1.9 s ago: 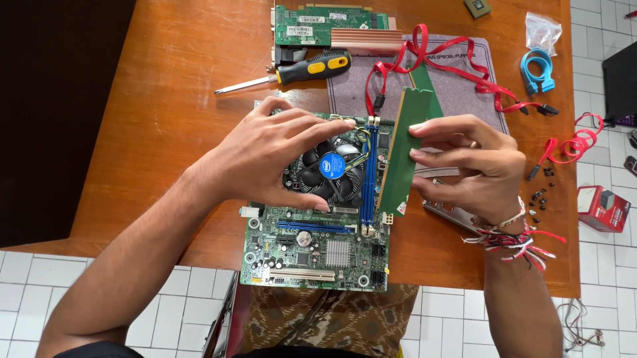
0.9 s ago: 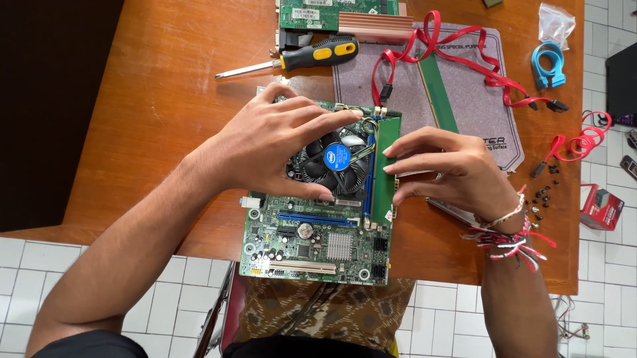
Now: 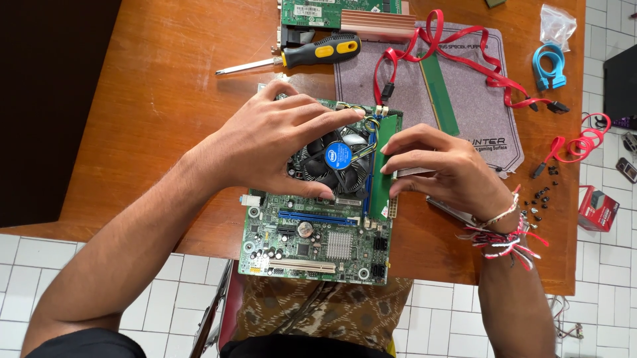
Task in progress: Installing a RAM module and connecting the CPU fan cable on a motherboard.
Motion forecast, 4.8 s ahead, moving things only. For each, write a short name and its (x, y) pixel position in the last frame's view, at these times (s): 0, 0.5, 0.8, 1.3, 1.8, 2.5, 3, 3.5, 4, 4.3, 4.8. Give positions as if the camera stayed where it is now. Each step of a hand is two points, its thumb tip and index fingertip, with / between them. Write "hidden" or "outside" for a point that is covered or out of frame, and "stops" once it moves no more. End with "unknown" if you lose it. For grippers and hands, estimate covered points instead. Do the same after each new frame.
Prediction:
green RAM stick: (383, 168) (382, 167) (380, 167) (379, 167) (377, 168) (373, 169) (367, 167) (362, 166) (363, 165) (364, 168) (374, 169)
right hand: (388, 192)/(384, 172) (388, 189)/(384, 171) (389, 187)/(380, 172) (383, 172)/(383, 168) (382, 169)/(384, 166) (380, 177)/(383, 163) (375, 197)/(388, 144) (371, 219)/(382, 149) (368, 220)/(379, 160) stops

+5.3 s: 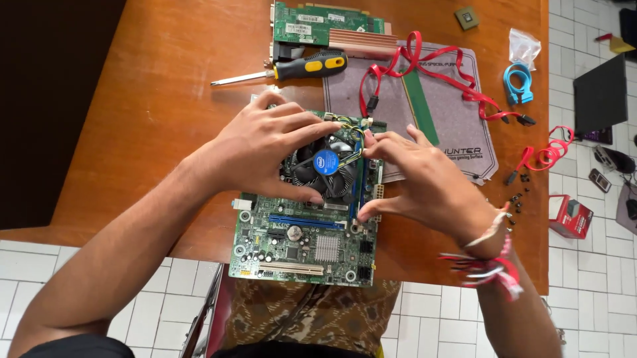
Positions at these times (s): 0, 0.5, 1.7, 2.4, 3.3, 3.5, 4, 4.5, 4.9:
green RAM stick: (419, 107) (419, 106) (434, 110) (403, 117) (365, 166) (370, 166) (394, 156) (385, 156) (388, 163)
left hand: (319, 206)/(340, 126) (313, 217)/(338, 129) (315, 211)/(332, 126) (336, 175)/(343, 112) (323, 129)/(330, 126) (323, 139)/(327, 126) (339, 158)/(332, 151) (341, 173)/(313, 166) (340, 176)/(319, 163)
right hand: (360, 223)/(362, 153) (409, 122)/(432, 115) (435, 124)/(445, 122) (416, 138)/(424, 117) (418, 169)/(384, 157) (427, 172)/(390, 162) (419, 170)/(397, 151) (401, 170)/(386, 168) (405, 177)/(391, 165)

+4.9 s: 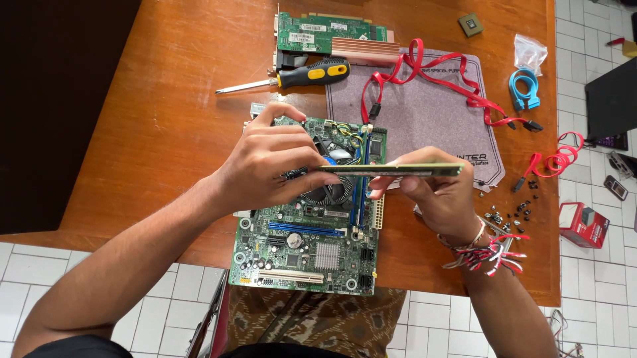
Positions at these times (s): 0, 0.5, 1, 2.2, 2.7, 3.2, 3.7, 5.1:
green RAM stick: (386, 170) (389, 170) (392, 182) (383, 170) (424, 152) (386, 159) (378, 155) (381, 139)
left hand: (339, 183)/(319, 170) (339, 178)/(318, 168) (336, 162)/(338, 130) (331, 151)/(328, 121) (335, 166)/(339, 129) (331, 166)/(320, 162) (324, 148)/(319, 150) (316, 132)/(313, 133)
right hand: (405, 184)/(391, 171) (413, 186)/(393, 176) (400, 192)/(403, 177) (391, 189)/(387, 179) (433, 157)/(436, 158) (397, 161)/(378, 184) (390, 165)/(375, 180) (424, 156)/(396, 156)

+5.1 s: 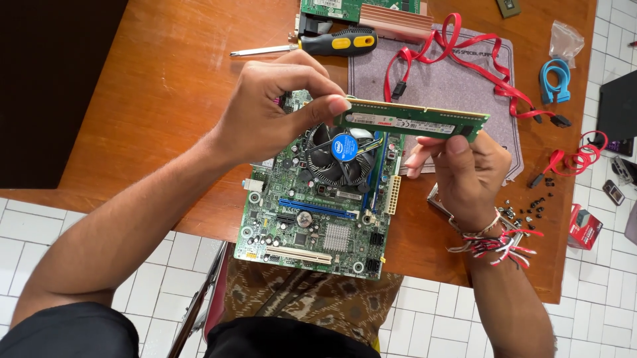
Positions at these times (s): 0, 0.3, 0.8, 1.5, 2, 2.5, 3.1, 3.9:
green RAM stick: (412, 120) (405, 54) (400, 49) (397, 51) (395, 54) (395, 56) (394, 57) (382, 49)
left hand: (346, 106)/(341, 106) (319, 62)/(323, 65) (317, 56)/(319, 61) (317, 55)/(319, 62) (319, 57)/(320, 64) (320, 57)/(321, 62) (318, 58)/(323, 63) (307, 51)/(312, 58)
right hand: (455, 142)/(421, 141) (420, 139)/(409, 126) (388, 137)/(383, 130) (387, 134)/(382, 132) (385, 130)/(380, 121) (391, 129)/(379, 123) (383, 126)/(381, 121) (389, 142)/(382, 130)

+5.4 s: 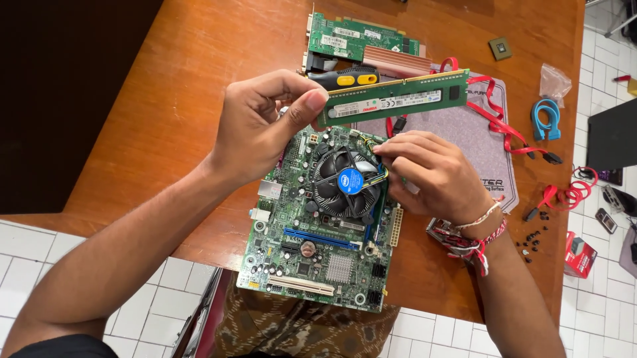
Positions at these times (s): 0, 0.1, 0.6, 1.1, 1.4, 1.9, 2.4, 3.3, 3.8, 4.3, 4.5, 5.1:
green RAM stick: (393, 98) (392, 98) (391, 100) (402, 101) (428, 132) (445, 158) (443, 166) (395, 195) stops
left hand: (322, 100)/(326, 104) (322, 99)/(325, 103) (322, 99)/(327, 102) (331, 113)/(334, 112) (354, 154)/(353, 143) (361, 170)/(357, 160) (353, 145)/(347, 141) (352, 141)/(349, 135) stops
right hand: (389, 169)/(400, 175) (388, 170)/(389, 168) (395, 172)/(386, 133) (406, 166)/(396, 135) (432, 179)/(434, 153) (450, 166)/(448, 159) (449, 175)/(457, 162) (406, 207)/(399, 200) (405, 210)/(397, 202) (404, 209)/(395, 201) (404, 209)/(395, 200) (402, 210)/(389, 199)

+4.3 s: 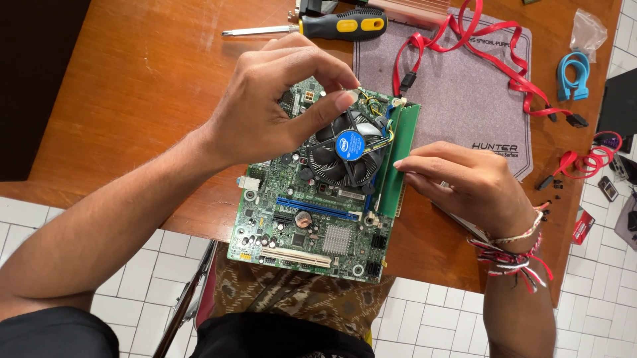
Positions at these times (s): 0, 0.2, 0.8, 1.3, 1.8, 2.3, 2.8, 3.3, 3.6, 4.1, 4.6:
left hand: (355, 95)/(350, 88) (354, 96)/(350, 88) (354, 96)/(350, 89) (356, 98)/(351, 89) (359, 105)/(355, 94) (362, 108)/(356, 95) (358, 112)/(353, 97) (357, 108)/(349, 99) (361, 110)/(351, 99) (361, 110)/(352, 103) (357, 105)/(347, 97)
right hand: (409, 178)/(400, 168) (410, 177)/(399, 167) (407, 179)/(393, 167) (388, 194)/(403, 131) (384, 210)/(400, 138) (381, 212)/(405, 125) (379, 211)/(410, 142) (382, 211)/(416, 101) (380, 214)/(408, 141) (383, 210)/(405, 120) (380, 222)/(394, 137)

